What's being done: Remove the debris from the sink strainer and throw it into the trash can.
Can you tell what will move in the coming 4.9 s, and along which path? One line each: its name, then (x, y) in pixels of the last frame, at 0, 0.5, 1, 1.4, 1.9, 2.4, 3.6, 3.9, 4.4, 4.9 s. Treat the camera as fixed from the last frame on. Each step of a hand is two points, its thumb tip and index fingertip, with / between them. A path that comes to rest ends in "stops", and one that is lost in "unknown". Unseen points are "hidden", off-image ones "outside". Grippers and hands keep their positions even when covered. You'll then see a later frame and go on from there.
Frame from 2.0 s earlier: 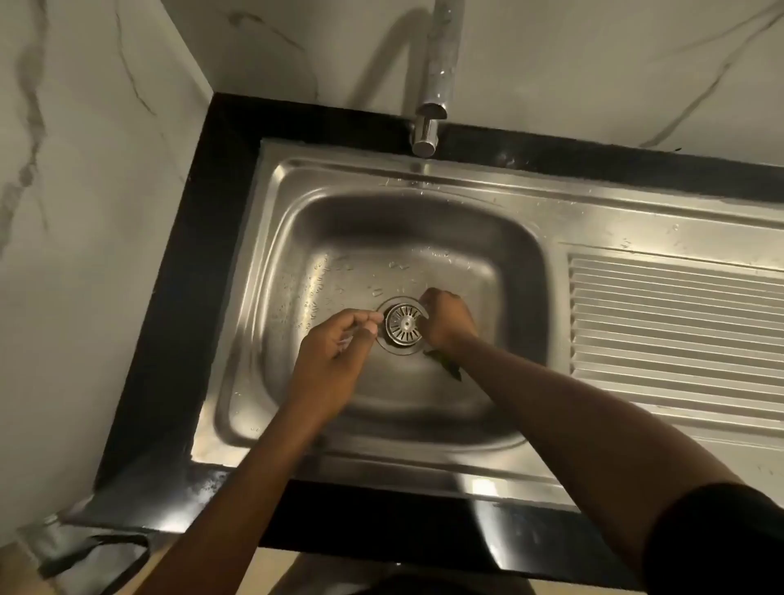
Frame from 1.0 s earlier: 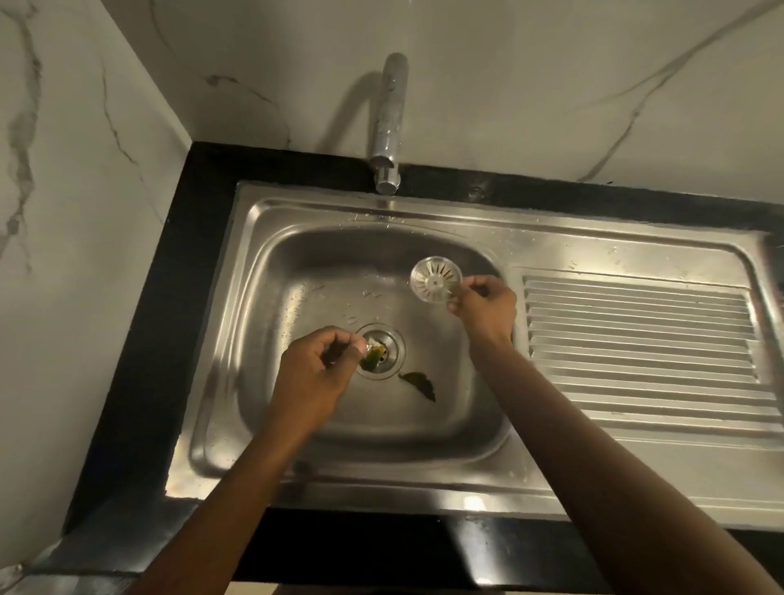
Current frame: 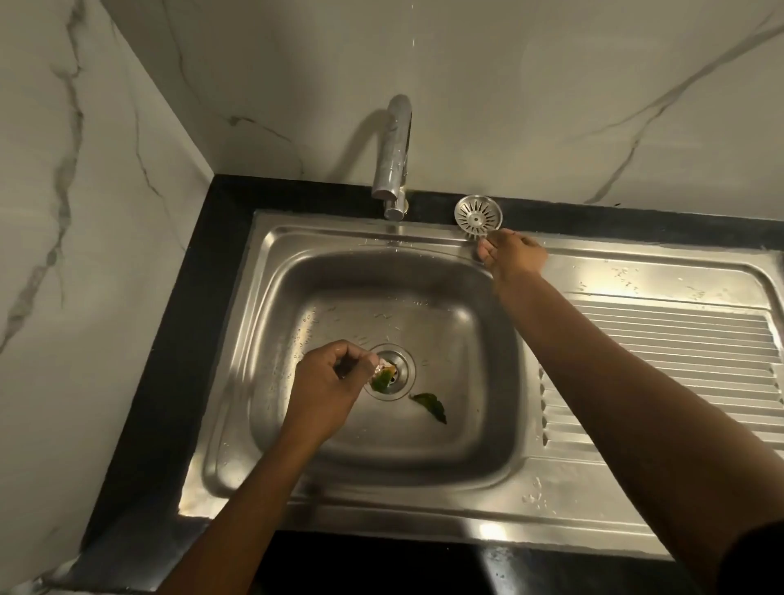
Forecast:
green leaves and foil scrap: (385, 375) (385, 375) (376, 371) (369, 371) (373, 377) (375, 370) (318, 491) outside (261, 592) (294, 526)
left hand: (372, 360)/(372, 366) (375, 356)/(374, 356) (364, 372)/(359, 356) (359, 379)/(357, 355) (359, 382)/(365, 375) (349, 373)/(352, 366) outside/(250, 594) outside outside outside
right hand: (488, 240)/(493, 235) (420, 394)/(422, 375) (416, 390)/(408, 389) (384, 377)/(380, 364) (389, 388)/(372, 373) (391, 375)/(388, 365) (346, 533)/(343, 520) outside outside (281, 557)/(276, 552)

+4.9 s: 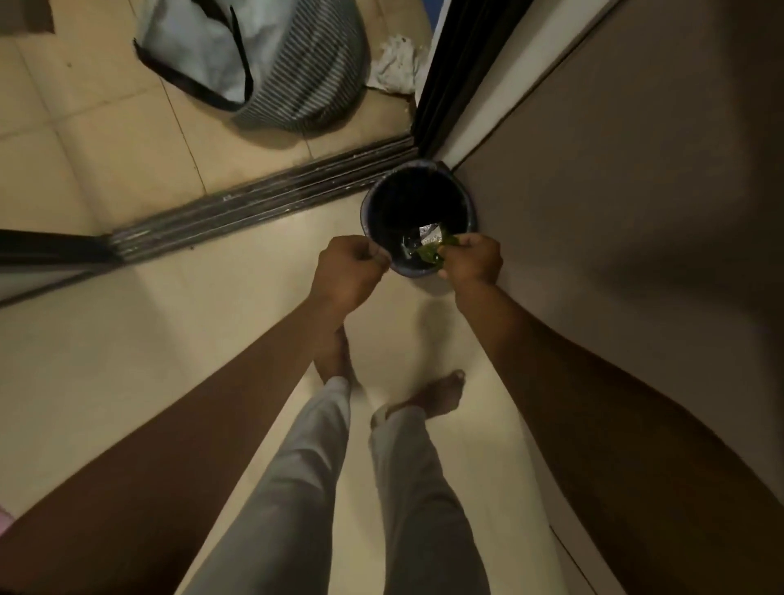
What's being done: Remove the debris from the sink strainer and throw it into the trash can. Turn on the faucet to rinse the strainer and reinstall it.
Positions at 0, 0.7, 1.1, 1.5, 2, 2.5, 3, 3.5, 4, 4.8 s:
left hand: (380, 258)/(384, 266) (391, 240)/(396, 248) (443, 215)/(462, 218) unknown
right hand: (443, 252)/(446, 242) (439, 248)/(435, 236) (517, 260)/(527, 236) unknown

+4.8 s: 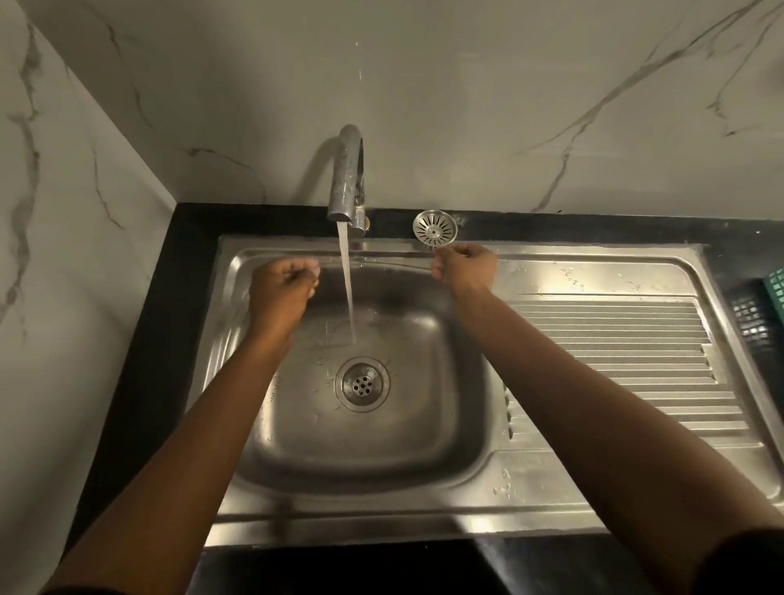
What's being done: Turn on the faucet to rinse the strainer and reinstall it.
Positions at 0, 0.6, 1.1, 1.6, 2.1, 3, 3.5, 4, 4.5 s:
round metal sink strainer: (435, 228) (434, 228) (358, 295) (339, 303) (336, 300) (322, 299) (372, 290) (374, 323) (377, 321)
left hand: (316, 271)/(319, 264) (310, 297)/(313, 290) (330, 293)/(333, 291) (316, 302)/(318, 306) (322, 312)/(328, 319) (303, 308)/(297, 325) (336, 288)/(342, 289) (327, 253)/(324, 226) (332, 251)/(351, 223)
right hand: (438, 252)/(441, 253) (436, 245)/(445, 245) (377, 289)/(380, 295) (370, 296)/(363, 304) (361, 282)/(351, 286) (351, 282)/(344, 283) (407, 280)/(398, 278) (401, 319)/(401, 318) (408, 323)/(410, 321)

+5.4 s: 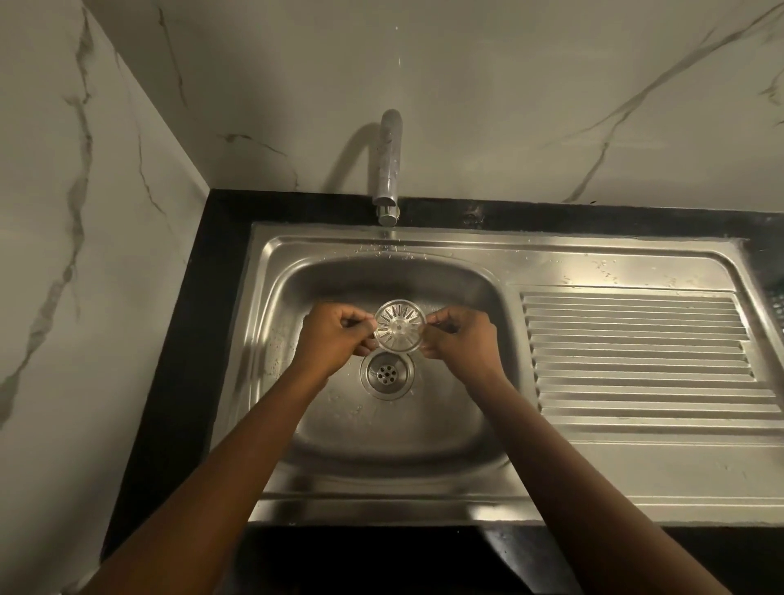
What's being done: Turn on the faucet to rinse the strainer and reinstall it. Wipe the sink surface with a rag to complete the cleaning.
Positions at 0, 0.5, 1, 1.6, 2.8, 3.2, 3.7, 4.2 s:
round metal sink strainer: (399, 326) (385, 369) stops
left hand: (371, 325)/(371, 322) (358, 373)/(362, 373) (367, 384)/(371, 382) (365, 375)/(370, 375) (507, 397)/(512, 394) (735, 477)/(750, 482) outside outside
right hand: (426, 331)/(428, 328) (412, 379)/(409, 370) (413, 377)/(408, 365) (415, 373)/(406, 368) (553, 419)/(546, 407) outside outside outside

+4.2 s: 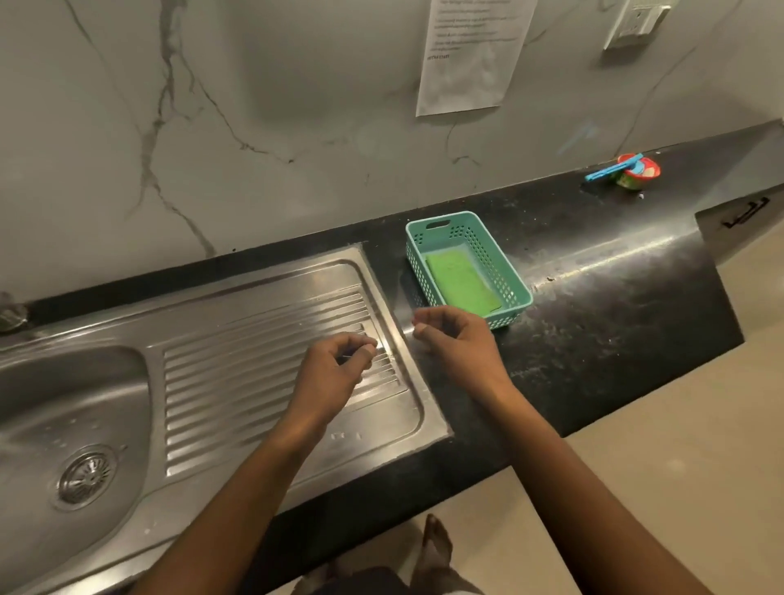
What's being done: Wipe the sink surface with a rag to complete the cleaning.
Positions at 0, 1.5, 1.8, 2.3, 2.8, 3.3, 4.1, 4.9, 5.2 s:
green rag: (462, 281) (435, 257) (396, 268) (337, 256) (368, 300) (392, 356) (393, 297) (221, 382) (294, 355)
left hand: (370, 344)/(378, 341) (364, 335)/(371, 330) (327, 350)/(335, 344) (287, 352)/(292, 346) (295, 349)/(301, 344) (299, 349)/(305, 344) (271, 363)/(279, 358) (171, 379)/(178, 374) (171, 379)/(178, 375)
right hand: (420, 329)/(415, 319) (456, 244)/(447, 239) (393, 239)/(386, 249) (346, 268)/(331, 249) (371, 323)/(357, 299) (394, 379)/(378, 354) (393, 282)/(394, 299) (195, 421)/(178, 389) (295, 383)/(275, 362)

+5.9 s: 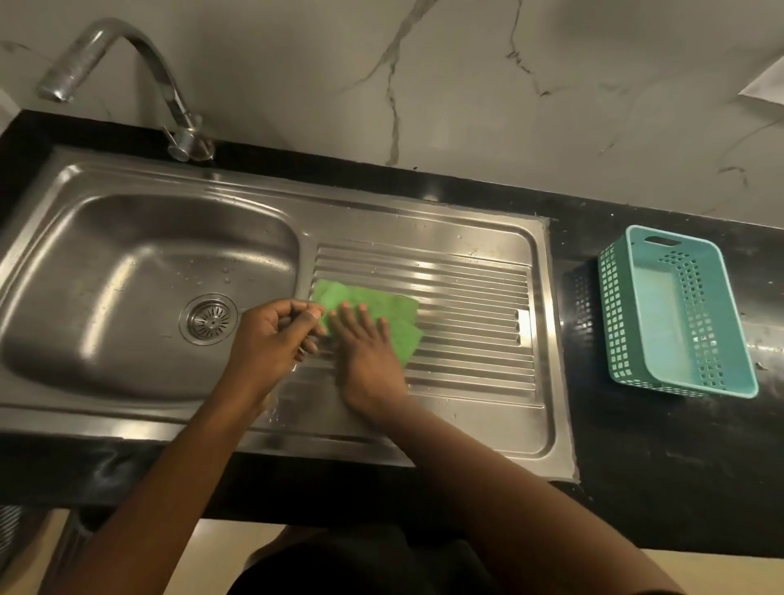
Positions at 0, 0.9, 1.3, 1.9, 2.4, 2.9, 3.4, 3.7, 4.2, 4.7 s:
green rag: (368, 319) (504, 368) (321, 346) (509, 382) (364, 365) (440, 386) (425, 387) (334, 369) (490, 408) (383, 390)
left hand: (314, 311)/(323, 312) (325, 341)/(336, 343) (287, 312)/(298, 315) (294, 336)/(305, 339) (289, 343)/(300, 346) (294, 338)/(305, 339) (292, 345)/(302, 347) (291, 343)/(302, 345) (296, 343)/(306, 344) (295, 349)/(305, 351)
right hand: (341, 354)/(335, 310) (472, 373)/(476, 344) (284, 388)/(276, 337) (488, 398)/(492, 364) (328, 391)/(335, 350) (411, 412)/(422, 373) (380, 399)/(400, 372) (281, 408)/(298, 368) (447, 431)/(460, 394) (314, 422)/(350, 381)

